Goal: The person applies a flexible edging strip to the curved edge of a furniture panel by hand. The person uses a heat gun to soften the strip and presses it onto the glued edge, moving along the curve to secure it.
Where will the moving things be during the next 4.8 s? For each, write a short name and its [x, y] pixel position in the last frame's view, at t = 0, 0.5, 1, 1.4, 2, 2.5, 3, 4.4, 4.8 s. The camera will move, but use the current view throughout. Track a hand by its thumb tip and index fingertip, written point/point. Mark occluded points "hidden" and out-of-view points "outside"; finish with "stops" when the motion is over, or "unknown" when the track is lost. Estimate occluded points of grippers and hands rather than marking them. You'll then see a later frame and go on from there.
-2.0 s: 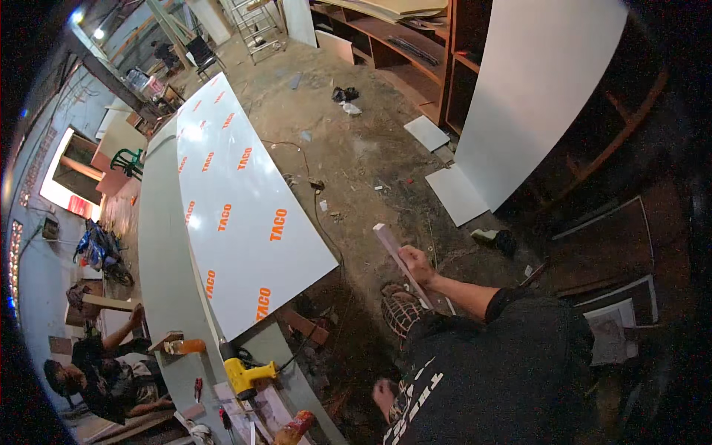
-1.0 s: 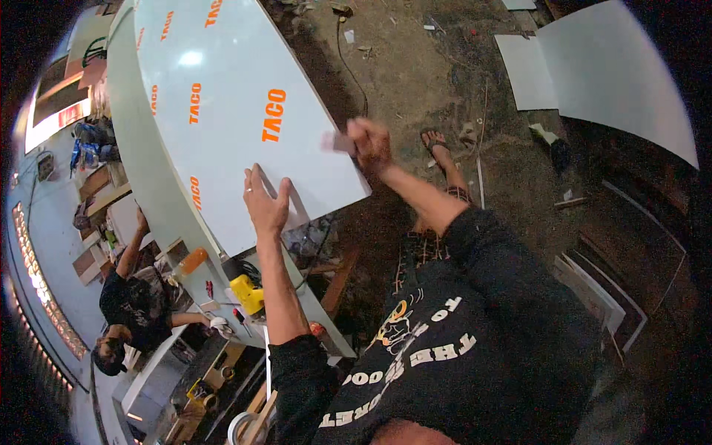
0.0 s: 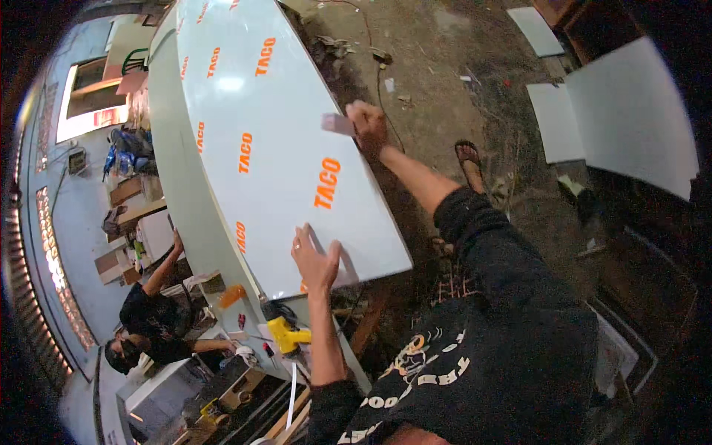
pale narrow wooden stick: [352, 127] [310, 41] [277, 11] [288, 31] outside outside outside [173, 10] outside
left hand: [330, 243]/[304, 228] [259, 118]/[243, 114] [257, 129]/[240, 124] [229, 72]/[214, 74] outside outside outside outside/[181, 3] outside/[180, 2]
right hand: [351, 117]/[359, 128] [308, 42]/[318, 50] [282, 9]/[289, 18] [286, 18]/[295, 28] outside outside outside [171, 10]/[176, 9] outside

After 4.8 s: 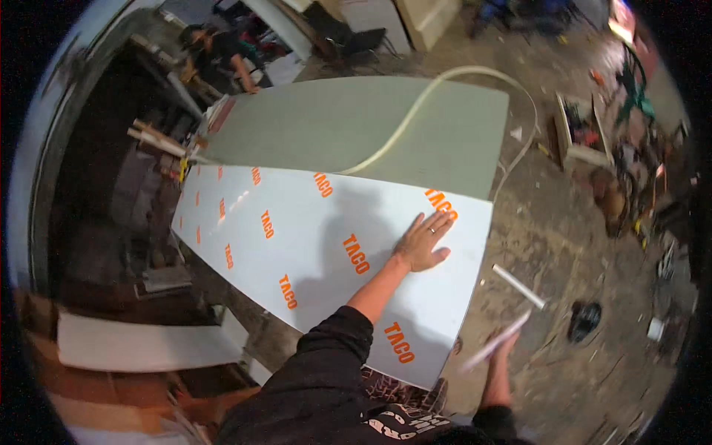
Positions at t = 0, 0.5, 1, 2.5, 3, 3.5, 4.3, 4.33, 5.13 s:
white TACO laminated panel: [306, 245] [306, 245] [323, 241] [356, 179] [329, 179] [329, 179] [329, 179] [329, 179] [318, 201]
pale narrow wooden stick: [497, 340] [484, 364] [484, 352] [550, 137] [599, 246] [442, 275] [306, 251] [310, 254] [240, 258]
left hand: [451, 249]/[454, 218] [385, 268]/[381, 252] [253, 273]/[259, 281] [300, 224]/[303, 228] [226, 307]/[236, 309] [276, 359]/[279, 360] [201, 312]/[206, 311] [197, 304]/[202, 303] [195, 254]/[201, 255]
right hand: [526, 324]/[518, 317] [484, 352]/[482, 351] [478, 341]/[477, 351] [538, 139]/[546, 145] [588, 235]/[586, 242] [430, 284]/[441, 278] [302, 257]/[308, 256] [307, 258]/[312, 257] [236, 253]/[245, 255]

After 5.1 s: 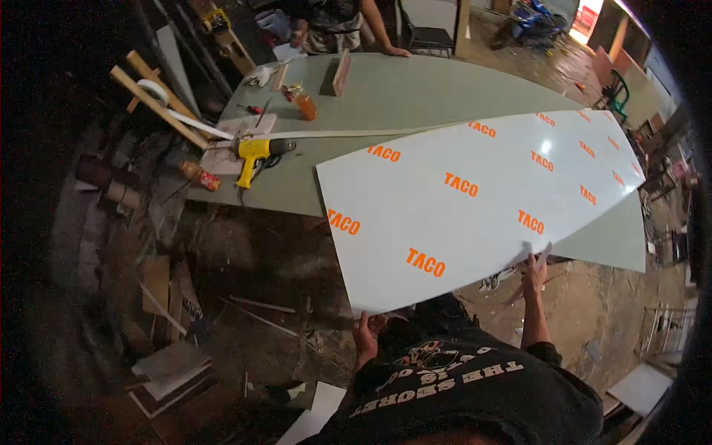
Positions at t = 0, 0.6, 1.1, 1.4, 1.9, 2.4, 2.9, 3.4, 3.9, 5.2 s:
white TACO laminated panel: [495, 191] [489, 188] [483, 188] [486, 193] [496, 206] [495, 193] [490, 186] [480, 187] [481, 183] [490, 171]
pale narrow wooden stick: [542, 258] [524, 258] [522, 254] [520, 260] [470, 281] [456, 286] [450, 279] [452, 281] [443, 277] [434, 272]
long cream edging strip: [389, 131] [389, 131] [389, 131] [389, 131] [389, 131] [389, 131] [383, 118] [369, 115] [373, 113] [380, 108]
amber glue bottle with nozzle: [305, 105] [305, 105] [305, 105] [305, 105] [293, 109] [287, 122] stops
left hand: [365, 311]/[374, 307] [352, 292]/[351, 288] [345, 288]/[338, 305] [320, 212]/[304, 207] [308, 115]/[297, 111] [306, 141]/[298, 131] [313, 135]/[313, 137] [317, 144]/[317, 143] [328, 161]/[327, 154] [344, 94]/[340, 97]
right hand: [536, 254]/[537, 254] [512, 256]/[519, 254] [512, 252]/[519, 250] [511, 258]/[522, 255] [460, 279]/[471, 279] [447, 275]/[459, 277] [442, 270]/[451, 275] [441, 274]/[450, 276] [431, 271]/[439, 277] [425, 270]/[435, 270]

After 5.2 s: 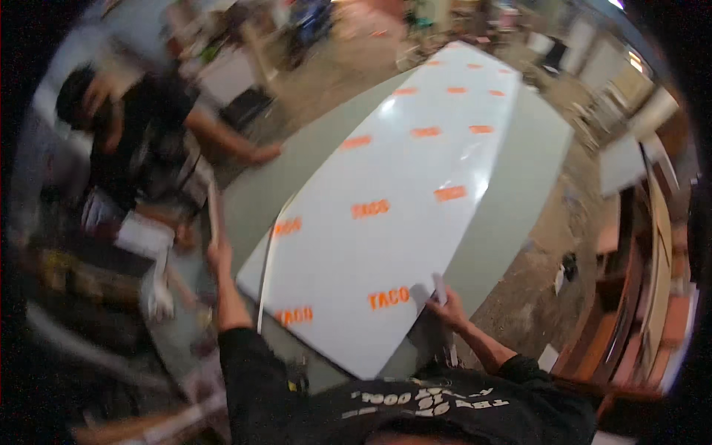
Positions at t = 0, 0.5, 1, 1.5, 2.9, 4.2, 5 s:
white TACO laminated panel: [400, 184] [415, 198] [398, 213] [385, 228] [443, 122] stops
pale narrow wooden stick: [442, 298] [458, 297] [440, 300] [426, 316] hidden hidden hidden
yellow heat gun: [291, 378] [291, 378] [291, 378] [291, 378] [586, 243] [573, 101] [539, 53]
reddish-brown sanding block: [214, 211] [249, 285] [351, 384] [338, 372] hidden hidden hidden
left hand: [238, 235]/[237, 240] [264, 337]/[264, 337] [361, 420]/[355, 414] [329, 397]/[309, 392] [589, 262]/[580, 253] [578, 104]/[579, 108] [543, 57]/[544, 60]
right hand: [435, 304]/[440, 296] [444, 297]/[446, 297] [440, 307]/[441, 298] [426, 327]/[427, 316] [588, 285]/[588, 279] [598, 99]/[596, 99] [543, 55]/[541, 59]

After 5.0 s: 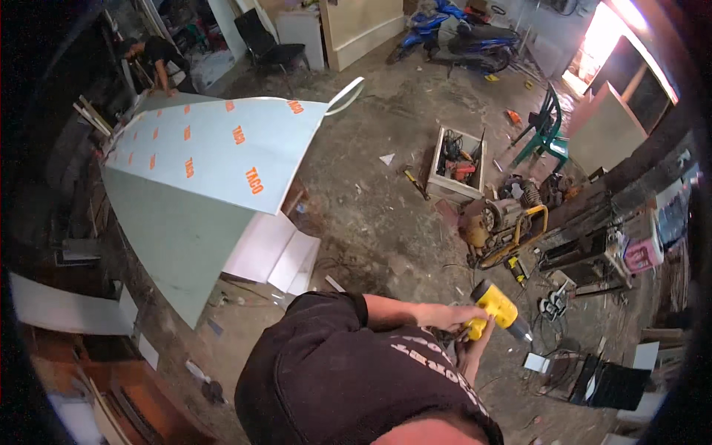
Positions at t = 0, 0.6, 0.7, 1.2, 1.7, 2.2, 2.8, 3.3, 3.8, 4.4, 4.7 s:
yellow heat gun: [496, 307] [513, 140] [491, 123] [363, 96] [345, 92] [274, 147] [245, 146] stops
long cream edging strip: [348, 93] [348, 93] [348, 93] [348, 93] [348, 93] [348, 93] [295, 83] [256, 77] [255, 50] [256, 50] [251, 47]
left hand: [484, 318]/[481, 327] [388, 227]/[384, 227] [365, 231]/[362, 231] [397, 251]/[397, 260] [428, 168]/[431, 172] [402, 167]/[400, 169] [315, 150]/[310, 155] [283, 121]/[266, 134] [276, 123]/[257, 133] [227, 177]/[234, 183] [192, 180]/[189, 194]
right hand: [491, 319]/[473, 312] [511, 154]/[507, 156] [493, 142]/[490, 145] [395, 94]/[389, 95] [368, 71]/[354, 80] [299, 118]/[285, 129] [260, 104]/[259, 110] [263, 85]/[271, 84] [289, 37]/[291, 37] [288, 36]/[291, 35] [269, 34]/[273, 32]

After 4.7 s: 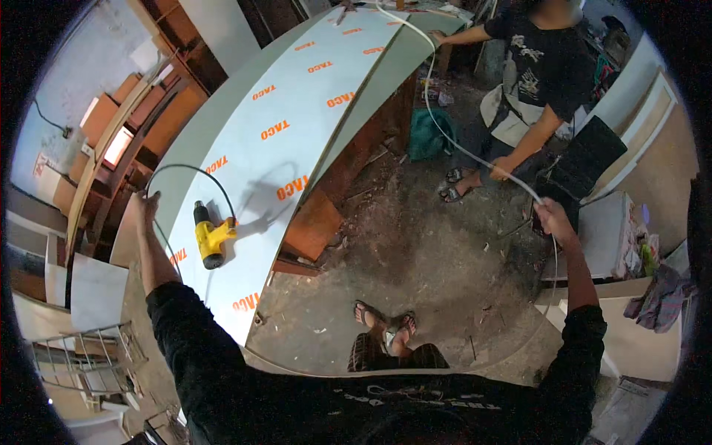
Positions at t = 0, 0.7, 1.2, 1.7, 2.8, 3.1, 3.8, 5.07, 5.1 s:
white TACO laminated panel: [278, 128] [278, 128] [257, 146] [245, 186] [267, 126] [269, 126] [270, 131] [265, 140] [261, 132]
long cream edging strip: [495, 169] [493, 126] [415, 169] [383, 323] [188, 243] [168, 230] [237, 267] [303, 262] [299, 248]
left hand: [159, 193]/[152, 195] [210, 334]/[206, 338] [230, 338]/[226, 332] [263, 347]/[258, 330] [224, 333]/[228, 329] [225, 326]/[231, 321] [222, 331]/[231, 326] [220, 330]/[223, 324] [219, 329]/[222, 323]
right hand: [535, 205]/[540, 214] [485, 85]/[471, 79] [398, 99]/[411, 110] [445, 139]/[430, 139] [116, 92]/[147, 66] [109, 103]/[134, 86] [139, 108]/[165, 117] [213, 131]/[231, 133] [210, 135]/[230, 133]

